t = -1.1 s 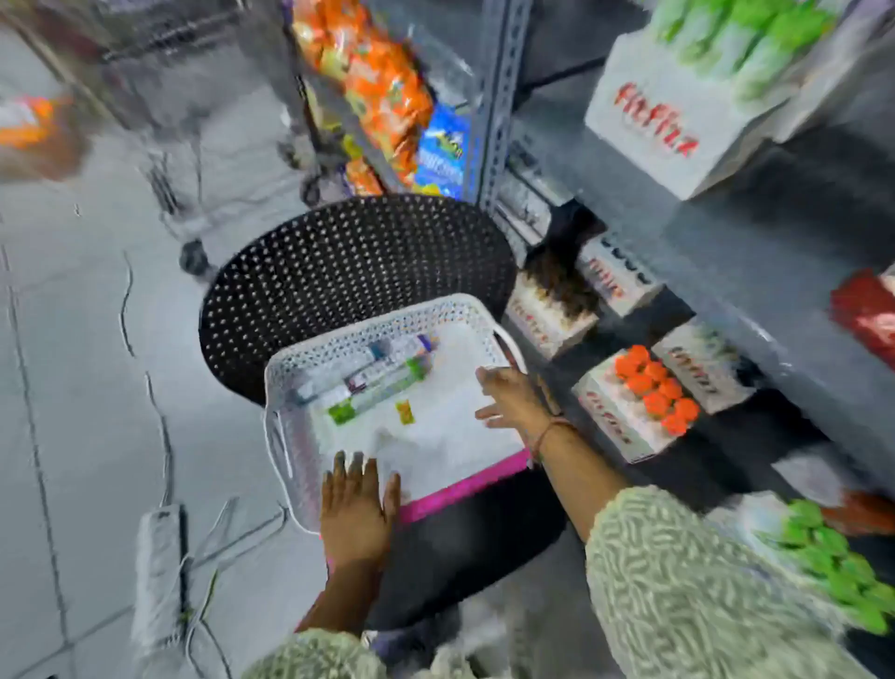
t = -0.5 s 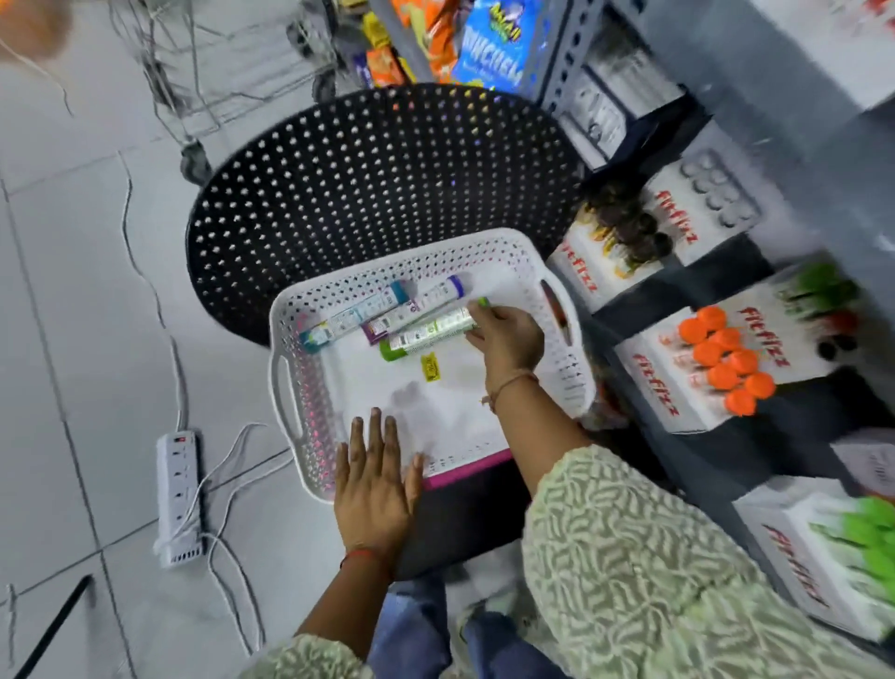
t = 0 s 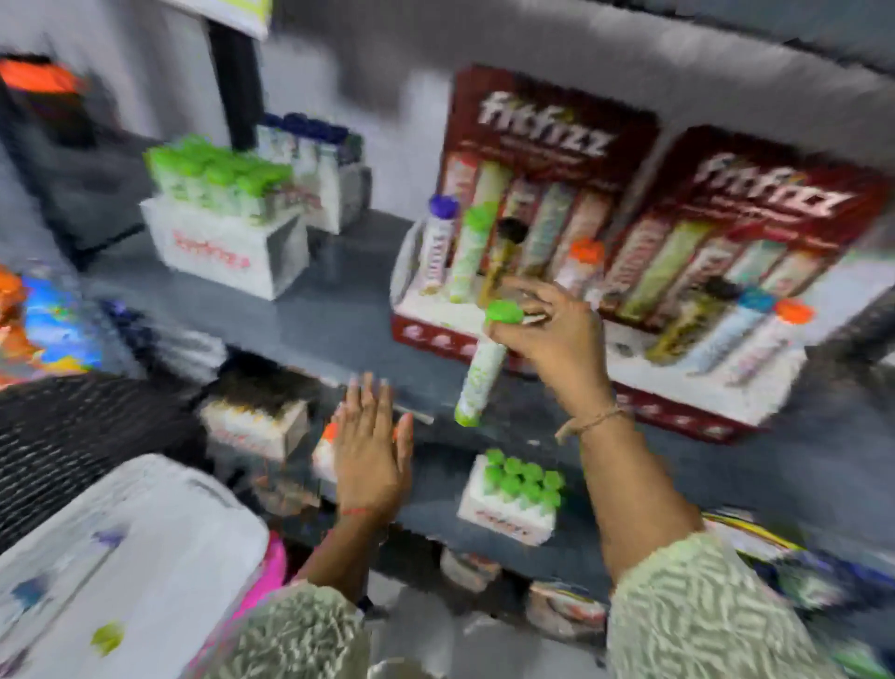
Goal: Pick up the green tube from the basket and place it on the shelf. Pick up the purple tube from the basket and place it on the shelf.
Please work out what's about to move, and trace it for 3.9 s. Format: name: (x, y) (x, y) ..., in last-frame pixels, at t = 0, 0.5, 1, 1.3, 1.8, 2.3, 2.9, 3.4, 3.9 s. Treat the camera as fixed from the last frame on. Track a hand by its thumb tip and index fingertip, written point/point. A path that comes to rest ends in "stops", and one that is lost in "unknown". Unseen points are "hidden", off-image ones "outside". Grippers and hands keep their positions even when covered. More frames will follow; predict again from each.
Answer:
green-capped tube: (485, 364) (699, 303) (671, 312) (661, 314) stops
purple-capped tube: (73, 577) (73, 577) (73, 577) (73, 577) (73, 577) (62, 595) (343, 434) (652, 303) (646, 291)
left hand: (409, 406)/(383, 391) (555, 411)/(526, 379) (566, 416)/(530, 376) (575, 411)/(538, 374) (148, 640)/(101, 633) outside (265, 496)/(236, 474) (531, 395)/(501, 385) (536, 395)/(502, 384)
right hand: (483, 326)/(493, 288) (705, 265)/(696, 248) (706, 291)/(669, 269) (687, 283)/(672, 232) (245, 509)/(234, 506) (70, 538)/(103, 542) (349, 395)/(369, 378) (655, 260)/(667, 244) (677, 265)/(642, 237)

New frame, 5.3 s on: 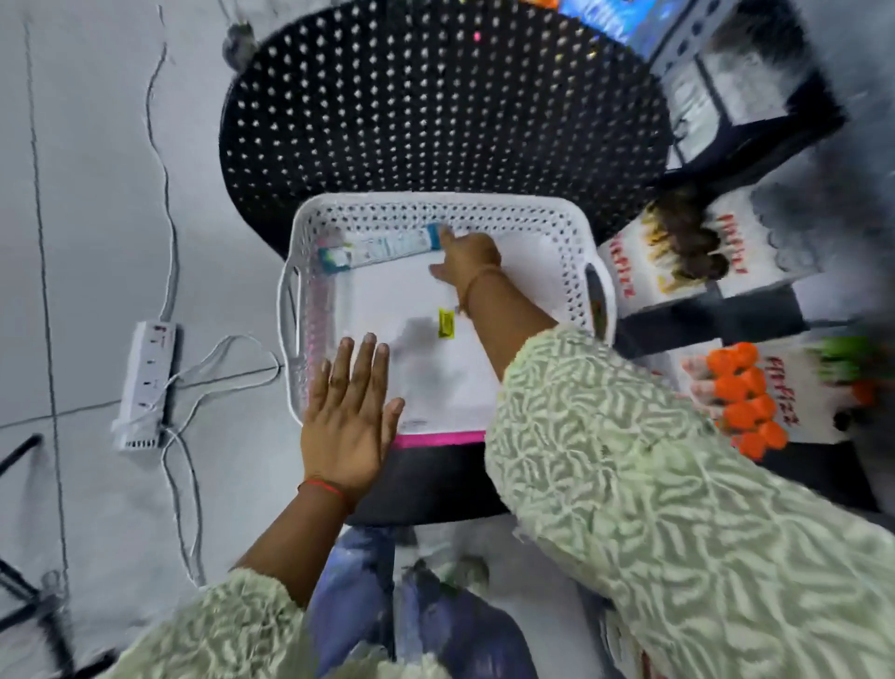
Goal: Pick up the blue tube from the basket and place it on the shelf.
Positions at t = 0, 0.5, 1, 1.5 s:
blue-capped tube: (382, 248) (479, 258) hidden hidden
right hand: (436, 229)/(439, 249) (524, 234)/(536, 245) unknown

